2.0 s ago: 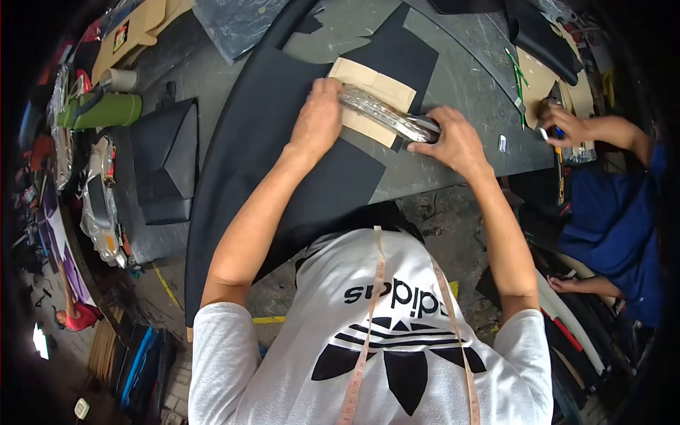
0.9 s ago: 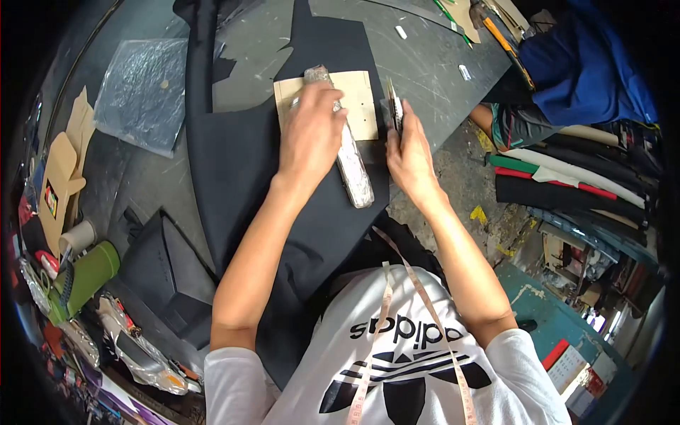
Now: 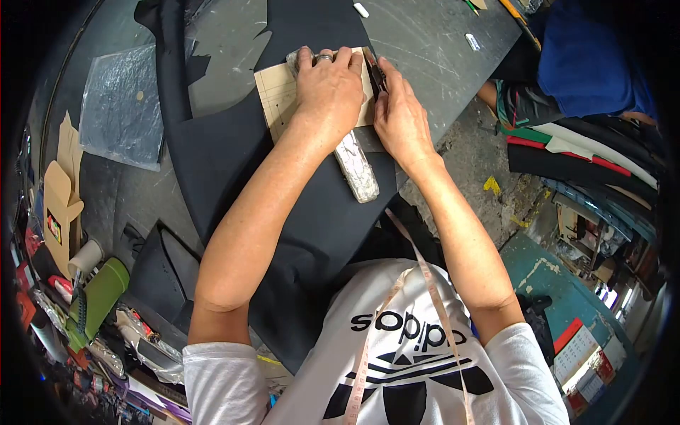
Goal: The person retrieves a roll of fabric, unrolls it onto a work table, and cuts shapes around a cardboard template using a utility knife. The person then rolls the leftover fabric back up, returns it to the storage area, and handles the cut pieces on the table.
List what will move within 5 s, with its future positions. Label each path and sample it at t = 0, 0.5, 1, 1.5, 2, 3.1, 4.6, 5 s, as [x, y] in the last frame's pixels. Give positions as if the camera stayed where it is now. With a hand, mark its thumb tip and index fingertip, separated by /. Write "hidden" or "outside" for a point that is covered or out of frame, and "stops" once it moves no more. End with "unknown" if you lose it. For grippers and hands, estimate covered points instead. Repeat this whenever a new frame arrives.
utility knife: [377, 78] [376, 76] [374, 74] [380, 99] hidden [414, 141] [390, 113] [391, 111]

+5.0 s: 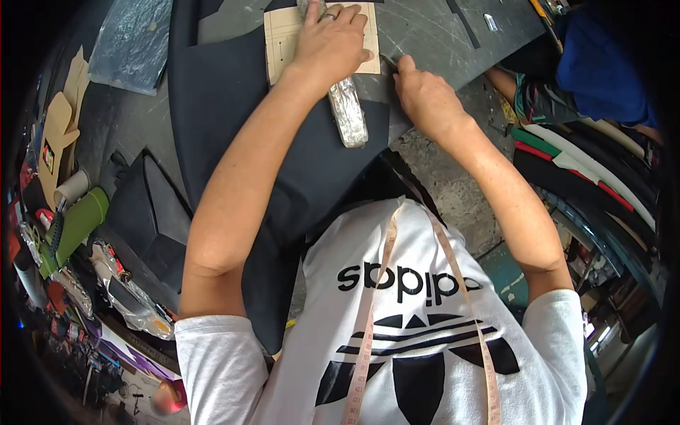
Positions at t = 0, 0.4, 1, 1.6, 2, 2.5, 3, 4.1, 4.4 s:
utility knife: [394, 65] [389, 44] [390, 46] [388, 45] [418, 60] [443, 11] [424, 11] [406, 27] [401, 31]
left hand: [366, 57]/[358, 13] [365, 62]/[370, 38] [365, 62]/[369, 38] [358, 57]/[365, 42] [351, 60]/[358, 46] [353, 61]/[360, 47] [361, 62]/[370, 42] [359, 60]/[369, 38] [365, 64]/[370, 39]
right hand: [398, 72]/[410, 72] [395, 55]/[407, 59] [394, 56]/[406, 58] [385, 42]/[398, 40] [436, 78]/[433, 49] [441, 15]/[445, 6] outside outside outside

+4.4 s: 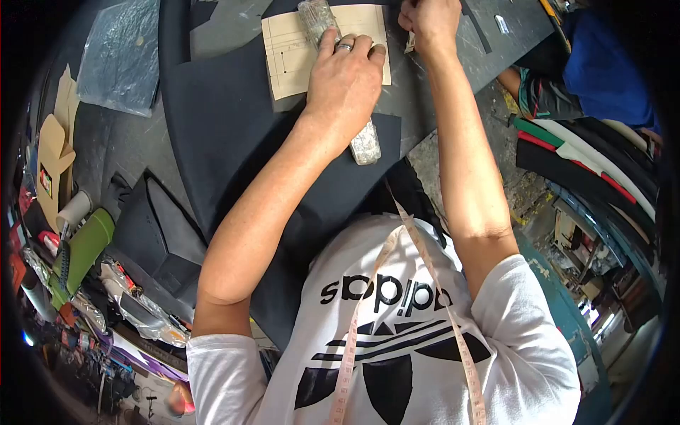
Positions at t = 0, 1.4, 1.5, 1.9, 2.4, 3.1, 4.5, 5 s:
utility knife: [411, 38] outside outside outside [209, 35] hidden [200, 71] [262, 191]
roll of black fabric: [202, 122] [202, 122] [202, 122] [221, 167] [178, 182] stops
left hand: [374, 74]/[378, 47] [364, 81]/[374, 65] [346, 75]/[357, 50] [191, 135]/[183, 106] [325, 91]/[298, 71] [343, 75]/[286, 71] [337, 77]/[287, 73] [217, 135]/[247, 113]
right hand: outside outside outside outside [179, 16]/[192, 42] [179, 28]/[190, 44] [175, 60]/[193, 70] [258, 202]/[205, 175]

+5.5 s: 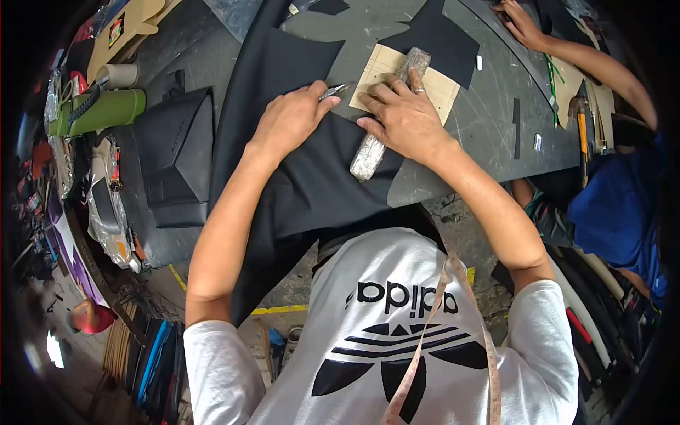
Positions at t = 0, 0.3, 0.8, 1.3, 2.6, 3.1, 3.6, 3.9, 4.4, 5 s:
utility knife: [333, 91] [335, 91] [337, 92] [343, 93] [343, 77] [339, 76] [301, 86] stops
white chalk piece: [479, 63] [479, 63] [479, 63] [479, 63] [448, 72] [431, 88] [456, 103] [445, 109] [453, 112] [439, 123]
left hand: [334, 99]/[316, 96] [339, 99]/[319, 97] [340, 100]/[321, 97] [342, 104]/[327, 98] [347, 84]/[331, 78] [345, 85]/[333, 76] [402, 127]/[404, 101] [414, 141]/[424, 120] stops
right hand: [363, 122]/[367, 97] [363, 121]/[365, 96] [364, 121]/[364, 96] [366, 119]/[366, 96] [451, 75]/[449, 70] [429, 86]/[426, 86] [457, 104]/[456, 99] [444, 112]/[446, 107] [448, 114]/[450, 111] [437, 124]/[441, 124]

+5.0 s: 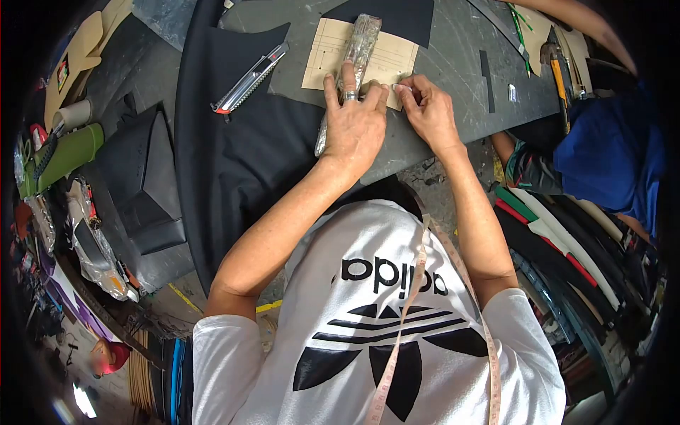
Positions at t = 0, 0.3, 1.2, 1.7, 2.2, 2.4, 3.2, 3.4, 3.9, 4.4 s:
metal bar weight: [357, 64] [357, 64] [357, 64] [357, 64] [357, 64] [357, 64] [349, 91] [387, 108] [400, 125] [392, 113]
cardboard template: [361, 63] [361, 63] [361, 63] [361, 63] [361, 63] [361, 63] [361, 63] [360, 60] [384, 26] [535, 28]
white chalk piece: [402, 87] [400, 77] [317, 52] [310, 64] [310, 70] [313, 71] hidden hidden hidden [503, 123]
left hand: [379, 112]/[380, 90] [379, 111]/[381, 88] [313, 82]/[311, 58] [311, 82]/[310, 57] [313, 82]/[309, 56] [313, 82]/[310, 57] [322, 75]/[300, 49] [318, 76]/[295, 51] [347, 34]/[328, 7] [527, 9]/outside
right hand: [399, 89]/[404, 88] [405, 78]/[407, 78] [329, 49]/[327, 42] [326, 56]/[328, 54] [323, 64]/[326, 58] [327, 63]/[327, 60] [360, 30]/[382, 5] [425, 61]/[445, 42] [447, 98]/[460, 89] [482, 119]/[483, 108]

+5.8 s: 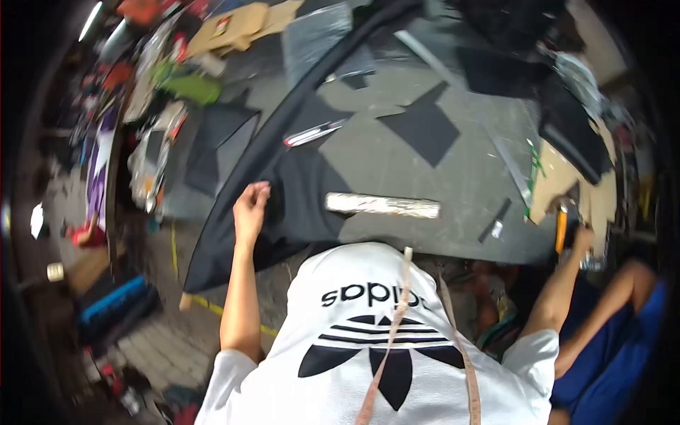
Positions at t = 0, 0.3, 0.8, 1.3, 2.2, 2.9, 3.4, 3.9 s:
utility knife: [314, 133] [314, 133] [305, 136] [340, 137] [380, 174] [380, 174] hidden hidden
roll of black fabric: [266, 149] [254, 163] [266, 146] [269, 145] [272, 162] [175, 150] [226, 119] [225, 241]
left hand: [265, 189]/[266, 185] [236, 204]/[232, 198] [219, 221]/[207, 216] [215, 238]/[217, 231] [180, 298]/[199, 275] [150, 269]/[167, 242] [174, 133]/[206, 129] [202, 185]/[258, 184]
right hand: [582, 220]/[585, 220] [550, 176]/[545, 174] [319, 144]/[313, 127] [347, 151]/[348, 132] [284, 251]/[292, 225] [152, 259]/[146, 234] [211, 318]/[215, 309] [233, 375]/[256, 356]

